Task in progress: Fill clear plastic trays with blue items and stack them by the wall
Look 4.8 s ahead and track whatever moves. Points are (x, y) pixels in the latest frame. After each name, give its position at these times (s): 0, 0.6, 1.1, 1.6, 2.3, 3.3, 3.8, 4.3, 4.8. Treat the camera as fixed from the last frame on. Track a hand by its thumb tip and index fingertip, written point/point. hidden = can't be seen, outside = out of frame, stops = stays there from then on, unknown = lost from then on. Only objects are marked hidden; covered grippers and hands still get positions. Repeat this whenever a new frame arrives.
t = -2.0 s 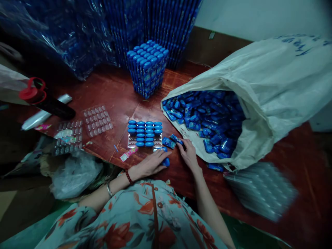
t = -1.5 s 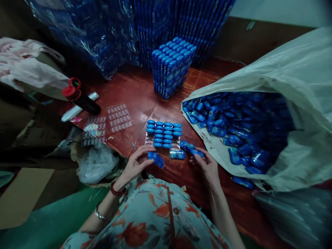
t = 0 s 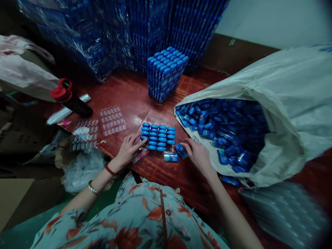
small blue packet: (171, 158) (161, 164) (139, 148) hidden hidden hidden hidden hidden hidden
small blue packet: (181, 151) (187, 155) (170, 149) hidden hidden hidden hidden hidden hidden
small blue packet: hidden hidden hidden hidden hidden (189, 159) (185, 168) (139, 155) (144, 144)
small blue packet: hidden hidden hidden hidden hidden hidden (194, 147) (184, 156) (172, 149)
left hand: (142, 147)/(148, 142) (170, 172)/(174, 170) (133, 155)/(139, 146) (140, 148)/(148, 144) (166, 144)/(168, 131) (175, 158)/(181, 153) (176, 165)/(182, 163) (137, 156)/(136, 153) (137, 149)/(145, 144)
right hand: (182, 144)/(183, 143) (184, 155)/(185, 147) (175, 152)/(170, 148) (172, 150)/(168, 150) (203, 116)/(209, 109) (199, 162)/(199, 154) (193, 148)/(196, 140) (188, 154)/(187, 149) (177, 153)/(171, 152)

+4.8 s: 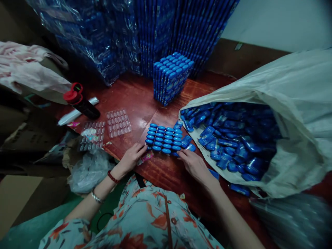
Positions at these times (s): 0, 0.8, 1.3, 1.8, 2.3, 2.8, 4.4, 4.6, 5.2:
clear tray filled with blue items: (164, 140) (163, 137) (163, 138) (163, 140) (171, 47) (174, 52) (178, 34) (177, 27) (177, 27)
short stack of filled blue trays: (172, 79) (172, 79) (172, 79) (172, 79) (172, 79) (172, 79) (173, 57) (173, 51) (173, 51)
left hand: (142, 152)/(149, 147) (145, 146)/(151, 142) (148, 134)/(147, 126) unknown
right hand: (182, 157)/(176, 155) (174, 155)/(169, 150) (175, 150)/(181, 139) (175, 143)/(180, 133) (194, 29)/(190, 33) (203, 64)/(201, 59) (176, 70)/(189, 64) (182, 59)/(196, 52) (157, 66)/(164, 61)

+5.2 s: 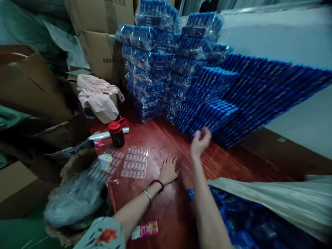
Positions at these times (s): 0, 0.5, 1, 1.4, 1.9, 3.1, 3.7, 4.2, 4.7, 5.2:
clear plastic tray: (135, 163) (153, 169) (162, 188) (164, 191) (160, 187) outside stops
empty clear plastic tray: (107, 165) (107, 165) (124, 162) (133, 158) stops
small blue packet: hidden hidden hidden hidden hidden (183, 222) (179, 209) (170, 215) outside outside
small blue packet: hidden hidden hidden hidden hidden hidden (209, 212) outside outside outside
left hand: (180, 167)/(178, 157) (170, 221)/(174, 215) (131, 170)/(133, 162) (160, 197)/(167, 190) (158, 204)/(169, 201) (173, 246)/(178, 242) (178, 210)/(180, 198) (165, 217)/(169, 205) (165, 234)/(172, 236) (174, 238)/(178, 235)
right hand: (196, 130)/(202, 127) (155, 167)/(158, 163) (228, 206)/(231, 200) (282, 219)/(294, 218) (242, 222)/(246, 223) outside/(217, 237) (201, 207)/(199, 199) outside outside outside

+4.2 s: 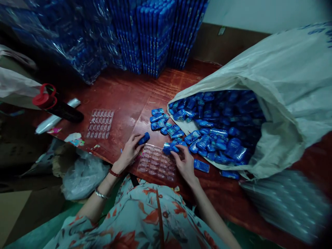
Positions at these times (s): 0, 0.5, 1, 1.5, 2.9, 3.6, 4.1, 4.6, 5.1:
small blue packet: (143, 139) (156, 151) (158, 152) (154, 147) stops
small blue packet: (173, 149) (165, 153) (165, 155) (163, 150) stops
small blue packet: hidden hidden hidden (155, 126) (154, 160) (152, 151) stops
small blue packet: hidden hidden hidden (173, 131) (162, 164) (162, 156) stops
small blue packet: hidden hidden hidden hidden (166, 129) (147, 138) (146, 165) (148, 162) (151, 157)
small blue packet: hidden hidden hidden hidden hidden (183, 167) (160, 169) (160, 166) (160, 162)
left hand: (144, 144)/(145, 136) (149, 151)/(154, 149) (154, 149)/(157, 146) (157, 126)/(155, 125) (148, 159)/(156, 152) (146, 138)/(144, 136) (141, 168)/(143, 163) (151, 171)/(154, 169) (148, 153)/(153, 148)
right hand: (173, 152)/(174, 146) (170, 156)/(163, 150) (170, 154)/(166, 148) (170, 130)/(173, 127) (179, 160)/(169, 151) (185, 167)/(185, 162) (167, 172)/(161, 167) (161, 170)/(157, 168) (168, 158)/(164, 152)

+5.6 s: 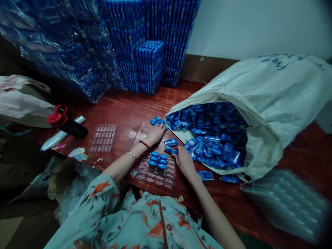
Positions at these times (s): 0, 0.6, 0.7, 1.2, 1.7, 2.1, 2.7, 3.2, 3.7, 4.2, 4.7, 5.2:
small blue packet: (164, 127) (136, 166) (141, 170) (148, 166) (155, 163) stops
small blue packet: (171, 151) (167, 172) (164, 172) (164, 169) (164, 166) stops
small blue packet: hidden (159, 124) (159, 124) (159, 124) (159, 124) (160, 122) (143, 173) (149, 172) (155, 171) (155, 169) stops
small blue packet: (171, 142) (171, 142) (171, 142) (171, 142) (170, 142) (177, 148) (162, 175) (163, 173) (163, 172) (162, 170) stops
small blue packet: hidden hidden hidden hidden (156, 117) (156, 117) (156, 117) (156, 117) (156, 117) (156, 117) (157, 116) (136, 148)
small blue packet: hidden hidden hidden hidden hidden hidden (185, 148) (185, 148) (185, 148) (185, 148) (179, 143) (164, 177)
left hand: (164, 131)/(166, 128) (132, 169)/(132, 165) (136, 172)/(137, 168) (152, 175)/(156, 173) (153, 153)/(156, 149) (159, 125)/(161, 121) (138, 175)/(140, 171) (150, 176)/(154, 175) (148, 175)/(155, 169) (151, 173)/(158, 168) (157, 119)/(157, 113) (133, 149)/(128, 144)
right hand: (173, 152)/(174, 149) (170, 179)/(167, 174) (168, 177)/(163, 173) (164, 174)/(158, 171) (175, 146)/(173, 137) (180, 154)/(177, 148) (171, 183)/(164, 175) (159, 177)/(155, 174) (168, 177)/(160, 169) (173, 172)/(166, 165) (182, 147)/(178, 143) (174, 183)/(166, 177)

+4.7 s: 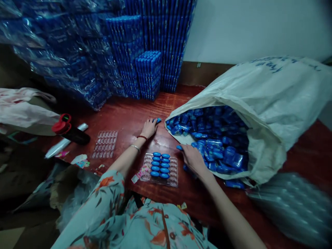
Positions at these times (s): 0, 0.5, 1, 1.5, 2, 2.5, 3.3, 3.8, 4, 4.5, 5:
small blue packet: (157, 121) (137, 154) (153, 180) (153, 177) (153, 174) (153, 171) (153, 172) (152, 174) (149, 181) (148, 177) (156, 170)
small blue packet: (180, 147) (166, 183) (167, 182) (165, 182) (163, 179) (165, 171) (163, 169) (176, 180) (179, 192) (177, 180) (176, 177)
left hand: (157, 124)/(157, 118) (134, 155)/(130, 149) (149, 187)/(154, 181) (152, 184)/(159, 181) (155, 179)/(159, 180) (148, 164)/(148, 162) (150, 166)/(151, 163) (149, 168)/(150, 165) (147, 175)/(149, 171) (145, 176)/(150, 169) (150, 173)/(158, 168)
right hand: (183, 152)/(179, 147) (176, 189)/(168, 182) (168, 184)/(162, 181) (166, 185)/(159, 178) (172, 183)/(161, 174) (170, 175)/(164, 166) (164, 173)/(163, 168) (180, 176)/(179, 168) (179, 182)/(177, 178) (172, 181)/(180, 175) (178, 181)/(175, 171)

